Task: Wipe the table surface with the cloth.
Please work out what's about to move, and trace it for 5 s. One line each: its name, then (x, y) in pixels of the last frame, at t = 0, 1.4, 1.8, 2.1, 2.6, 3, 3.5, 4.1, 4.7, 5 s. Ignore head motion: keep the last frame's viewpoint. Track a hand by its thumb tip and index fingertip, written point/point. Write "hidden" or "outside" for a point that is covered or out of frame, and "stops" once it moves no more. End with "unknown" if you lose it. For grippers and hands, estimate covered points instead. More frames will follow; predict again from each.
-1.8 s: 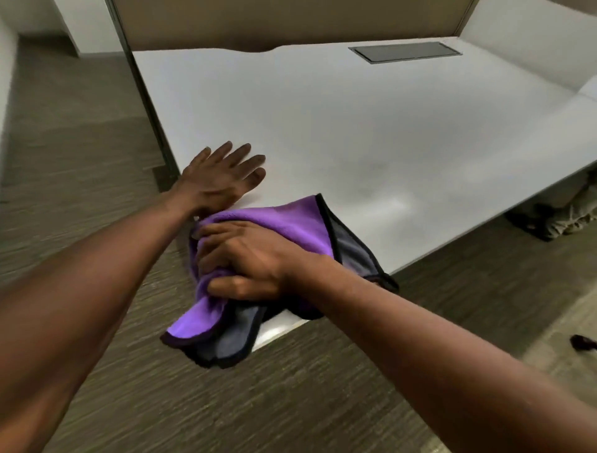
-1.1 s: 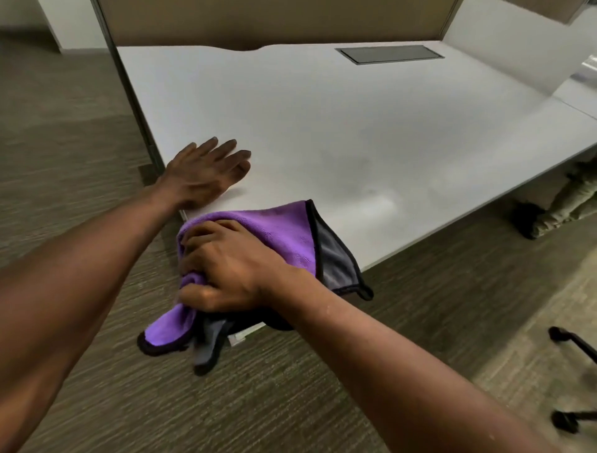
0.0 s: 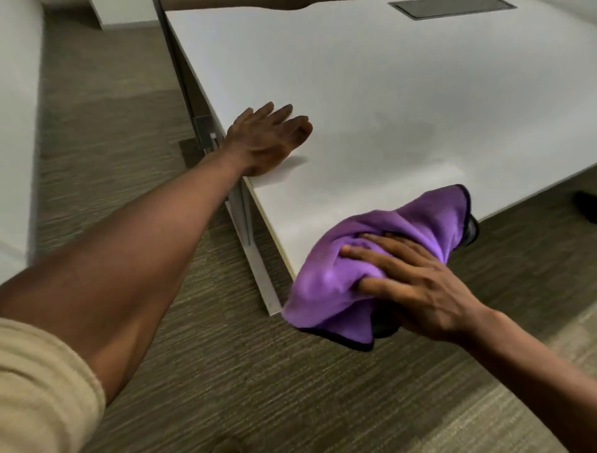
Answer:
purple and grey cloth with black trim: (375, 262) (443, 190) (392, 209) (435, 167) (409, 175) (373, 156) (465, 176) (356, 154) (336, 133) (359, 183)
left hand: (300, 135)/(302, 122) (307, 129)/(305, 113) (305, 124)/(306, 112) (303, 125)/(303, 111) (296, 114)/(294, 101) (297, 113)/(292, 92) (299, 121)/(294, 99) (293, 102)/(275, 71) (295, 99)/(274, 69) (292, 94)/(269, 64)
right hand: (373, 294)/(358, 271) (404, 163)/(406, 136) (376, 205)/(362, 171) (388, 142)/(389, 116) (376, 153)/(366, 128) (323, 133)/(316, 110) (435, 160)/(424, 135) (307, 147)/(290, 124) (298, 112)/(295, 93) (312, 178)/(308, 146)

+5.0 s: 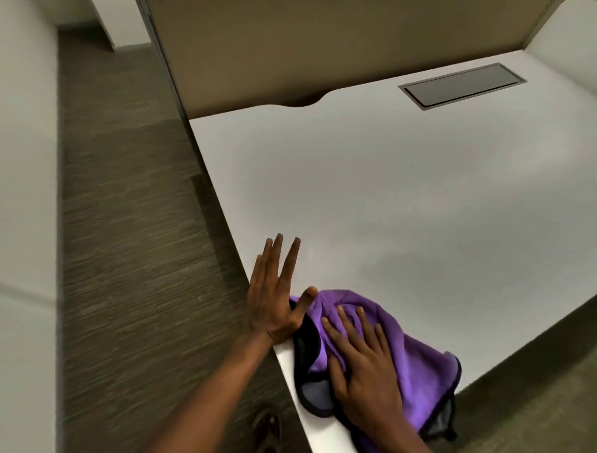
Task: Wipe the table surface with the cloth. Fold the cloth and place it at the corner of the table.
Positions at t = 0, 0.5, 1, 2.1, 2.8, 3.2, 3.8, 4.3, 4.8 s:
purple and grey cloth with black trim: (371, 369) (366, 243) (422, 338) (376, 229) (390, 238) (359, 275) (358, 285) (351, 281) (351, 283)
left hand: (314, 284)/(293, 241) (315, 287)/(300, 250) (314, 287)/(298, 252) (314, 284)/(295, 250) (311, 285)/(292, 250) (311, 284)/(295, 250) (321, 304)/(300, 252) (272, 294)/(252, 241) (303, 297)/(307, 272)
right hand: (330, 354)/(327, 315) (348, 229)/(346, 209) (404, 324)/(397, 293) (347, 221)/(341, 198) (353, 223)/(352, 200) (317, 265)/(318, 233) (363, 368)/(365, 330) (383, 331)/(380, 318) (411, 301)/(406, 300)

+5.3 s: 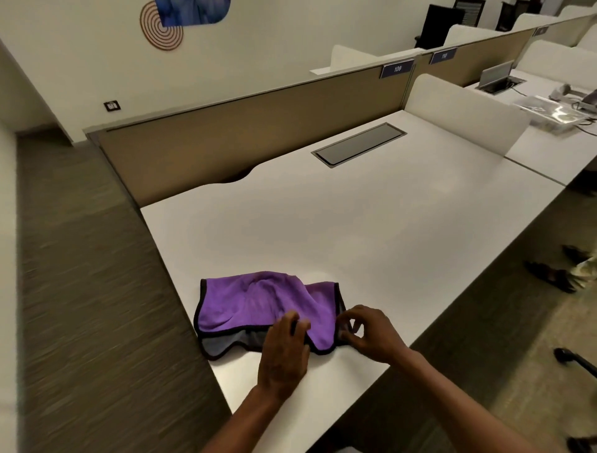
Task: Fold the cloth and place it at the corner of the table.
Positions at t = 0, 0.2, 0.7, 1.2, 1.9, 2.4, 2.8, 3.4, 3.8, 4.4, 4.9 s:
purple and grey cloth with black trim: (268, 311) (269, 312) (270, 313) (267, 312) (267, 312) (266, 308) (269, 297) (315, 273) (302, 271) (296, 290) (293, 282)
left hand: (309, 352)/(309, 326) (317, 356)/(326, 342) (335, 312)/(332, 313) (342, 319)/(343, 312) (335, 319)/(337, 307) (330, 312)/(320, 301) (295, 309)/(291, 304) (248, 319)/(247, 308) (212, 315)/(216, 305) (191, 298)/(202, 298) (229, 275)/(222, 267)
right hand: (339, 333)/(336, 320) (352, 338)/(360, 320) (343, 335)/(348, 332) (344, 331)/(353, 310) (343, 321)/(351, 301) (338, 306)/(336, 299) (340, 273)/(329, 265) (349, 228)/(346, 221) (371, 219)/(367, 215) (364, 232)/(362, 235) (343, 239)/(345, 245)

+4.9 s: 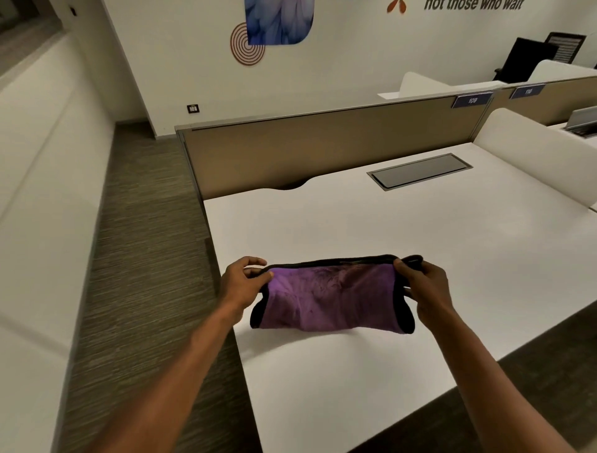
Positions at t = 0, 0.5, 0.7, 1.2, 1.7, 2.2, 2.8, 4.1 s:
purple and grey cloth with black trim: (333, 295) (318, 317) (317, 313) (314, 284) (287, 263) (266, 255) (273, 253) (263, 227)
left hand: (273, 276)/(269, 266) (314, 274)/(315, 264) (300, 280)/(306, 253) (279, 279)/(279, 256) (252, 240)/(246, 228) (235, 238)/(227, 234) (243, 273)/(242, 263) (246, 222)/(250, 226)
right hand: (391, 263)/(391, 269) (318, 270)/(318, 267) (305, 285)/(315, 264) (322, 242)/(315, 238) (320, 220)/(326, 212) (292, 241)/(278, 227) (300, 243)/(292, 231) (269, 213)/(254, 197)

